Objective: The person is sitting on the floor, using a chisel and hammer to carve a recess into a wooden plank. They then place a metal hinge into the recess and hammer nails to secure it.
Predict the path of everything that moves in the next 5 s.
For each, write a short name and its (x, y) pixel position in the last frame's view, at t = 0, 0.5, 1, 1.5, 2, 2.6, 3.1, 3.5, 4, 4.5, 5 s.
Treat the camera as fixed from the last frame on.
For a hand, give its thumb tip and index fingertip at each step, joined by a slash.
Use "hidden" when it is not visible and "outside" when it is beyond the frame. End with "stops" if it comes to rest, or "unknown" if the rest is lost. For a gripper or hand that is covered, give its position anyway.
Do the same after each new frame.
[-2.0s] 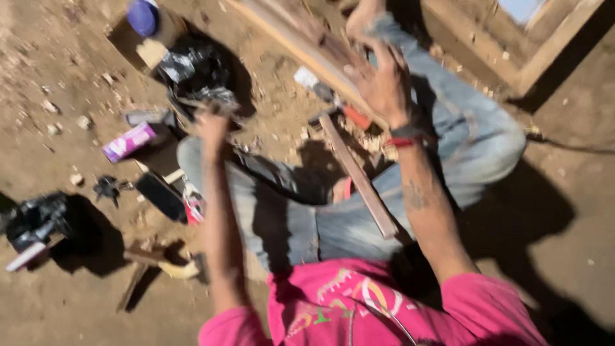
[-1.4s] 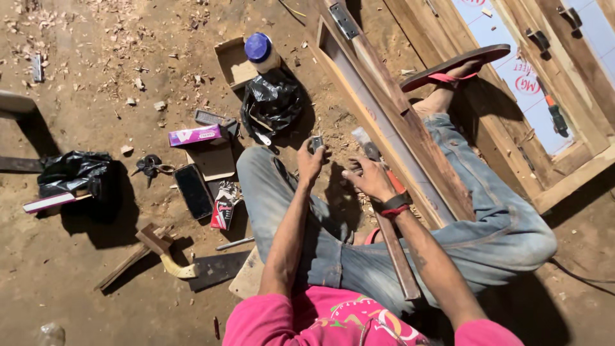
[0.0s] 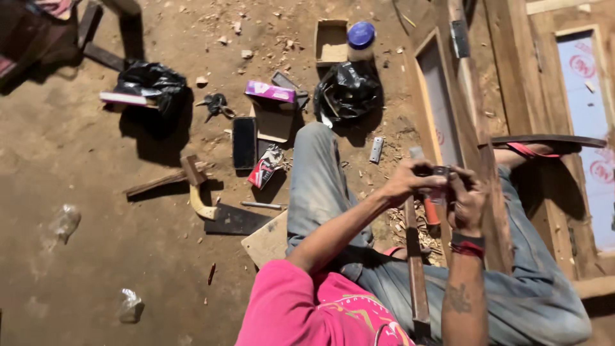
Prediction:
steel butt hinge: (438, 179) (453, 170) (464, 181) (475, 176) (476, 174) (480, 173) (475, 173) (475, 171) stops
left hand: (445, 179)/(441, 172) (461, 168)/(460, 152) (474, 171)/(469, 163) (487, 164)/(476, 157) (499, 163)/(481, 159) (505, 158)/(486, 160) (490, 164)/(479, 159) stops
right hand: (452, 168)/(449, 160) (455, 177)/(465, 164) (521, 193)/(530, 186) (496, 182)/(503, 181) (504, 179)/(507, 182) (502, 168)/(506, 167) (498, 166)/(502, 160) (501, 181)/(502, 166) (493, 155)/(494, 151) (490, 146)/(491, 143) (492, 163)/(493, 156)

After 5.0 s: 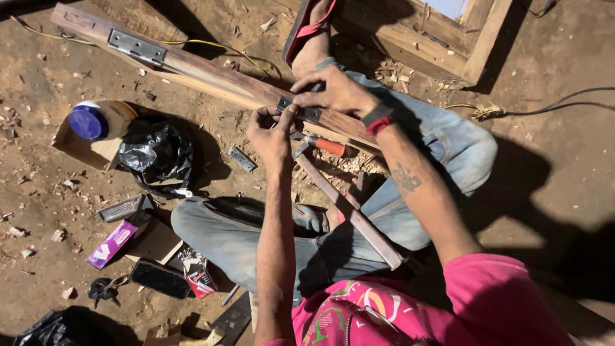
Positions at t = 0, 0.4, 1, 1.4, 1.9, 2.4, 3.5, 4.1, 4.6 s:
steel butt hinge: (299, 109) (299, 109) (303, 109) (247, 176) (239, 178) stops
wide chisel with orange handle: (309, 140) (309, 140) (309, 140) (309, 140) (299, 135) (301, 147) (285, 180) (299, 185) (292, 185)
wooden shutter frame with attached hinge: (229, 85) (229, 85) (229, 85) (244, 94) (234, 102) (221, 99) stops
left hand: (290, 104)/(280, 108) (289, 107)/(279, 110) (277, 98)/(279, 111) (237, 165)/(231, 169) (307, 150)/(310, 131) (324, 156)/(319, 147) (271, 233)/(265, 206) (282, 218)/(273, 198) (271, 220)/(268, 197)
right hand: (293, 104)/(291, 90) (314, 114)/(310, 103) (317, 118)/(316, 106) (312, 130)/(320, 107) (328, 128)/(333, 113) (328, 184)/(324, 160) (282, 180)/(282, 182) (295, 160)/(300, 137) (322, 143)/(331, 131)

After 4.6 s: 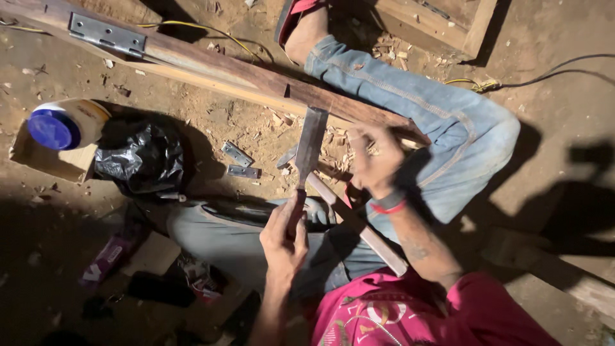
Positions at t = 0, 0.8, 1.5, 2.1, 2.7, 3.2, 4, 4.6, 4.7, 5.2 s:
wide chisel with orange handle: (304, 175) (306, 169) (296, 164) (301, 163) (305, 161) (257, 174) (296, 169) (295, 156) (295, 155) (281, 170)
left hand: (299, 218)/(295, 194) (300, 213)/(295, 191) (286, 207)/(288, 200) (296, 205)/(297, 196) (301, 197)/(295, 182) (277, 218)/(270, 193) (290, 209)/(285, 189) (290, 196)/(285, 178) (290, 193)/(285, 175) (279, 207)/(273, 187)
right hand: (349, 129)/(358, 115) (319, 127)/(347, 96) (316, 121)/(342, 96) (321, 118)/(340, 101) (321, 115)/(345, 96) (341, 114)/(345, 93) (305, 131)/(333, 90) (311, 117)/(334, 91) (310, 114)/(334, 90) (295, 127)/(322, 89)

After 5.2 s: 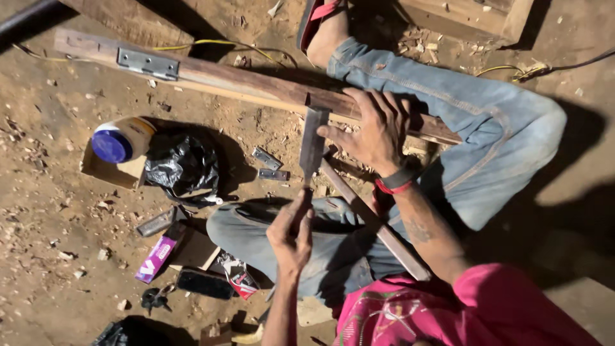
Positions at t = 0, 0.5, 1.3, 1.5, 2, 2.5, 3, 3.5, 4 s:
steel butt hinge: (266, 159) (266, 159) (266, 159) (266, 159) (266, 159) (266, 159) (266, 159) (269, 160) (334, 148)
wide chisel with orange handle: (308, 176) (305, 165) (305, 159) (305, 161) (291, 194) (287, 192) (314, 175) (321, 171) (321, 171)
wooden shutter frame with attached hinge: (258, 88) (256, 87) (255, 83) (257, 86) (263, 93) (263, 93) (284, 101) (281, 97) (273, 86)
left hand: (308, 212)/(302, 192) (302, 207)/(297, 185) (305, 195)/(299, 179) (301, 194)/(296, 177) (299, 224)/(289, 209) (296, 207)/(285, 193) (305, 183)/(290, 170) (299, 153)/(282, 165) (347, 157)/(343, 147)
right hand: (321, 133)/(347, 92) (316, 124)/(343, 91) (317, 118)/(344, 91) (316, 117)/(343, 90) (333, 115)/(336, 81) (378, 14)/outside (382, 125)/(385, 99) (397, 129)/(392, 109) (372, 166)/(367, 153)

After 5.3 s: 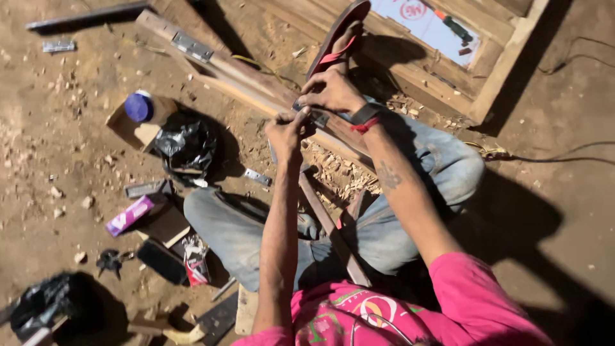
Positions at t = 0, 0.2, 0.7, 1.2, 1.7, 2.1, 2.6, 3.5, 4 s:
steel butt hinge: (311, 114) (311, 112) (310, 111) (313, 112) (315, 114) (313, 112) (311, 111) (304, 140) (308, 141)
left hand: (307, 103)/(303, 112) (306, 102)/(302, 111) (304, 103)/(300, 112) (303, 101)/(300, 109) (301, 105)/(303, 108) (300, 99)/(300, 103) (298, 105)/(296, 108) (300, 151)/(292, 138) (293, 148)/(290, 131)
right hand: (295, 102)/(299, 92) (303, 107)/(303, 97) (319, 118)/(319, 106) (271, 101)/(270, 82) (280, 100)/(281, 82) (275, 97)/(277, 78) (312, 122)/(310, 108) (310, 155)/(304, 143) (315, 152)/(312, 143)

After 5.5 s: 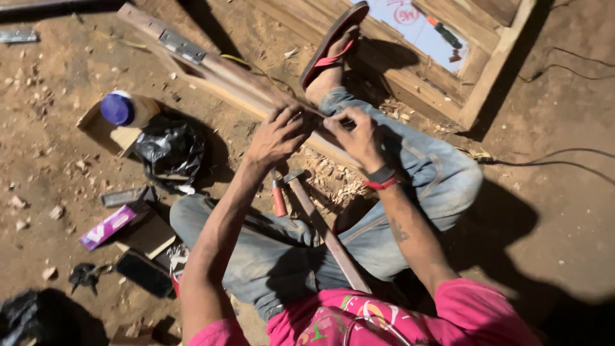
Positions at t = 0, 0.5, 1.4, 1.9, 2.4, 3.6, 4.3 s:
steel butt hinge: (312, 115) (307, 118) (302, 118) (302, 123) (312, 123) stops
left hand: (300, 146)/(313, 127) (283, 162)/(276, 147) (148, 189)/(139, 188) (297, 126)/(290, 125) (323, 112)/(308, 109) (307, 115)/(303, 121) (302, 122)/(307, 126)
right hand: (327, 122)/(332, 122) (317, 119)/(311, 105) (312, 120)/(305, 113) (310, 134)/(301, 120) (329, 121)/(316, 111) (334, 111)/(337, 101) (318, 117)/(316, 111)

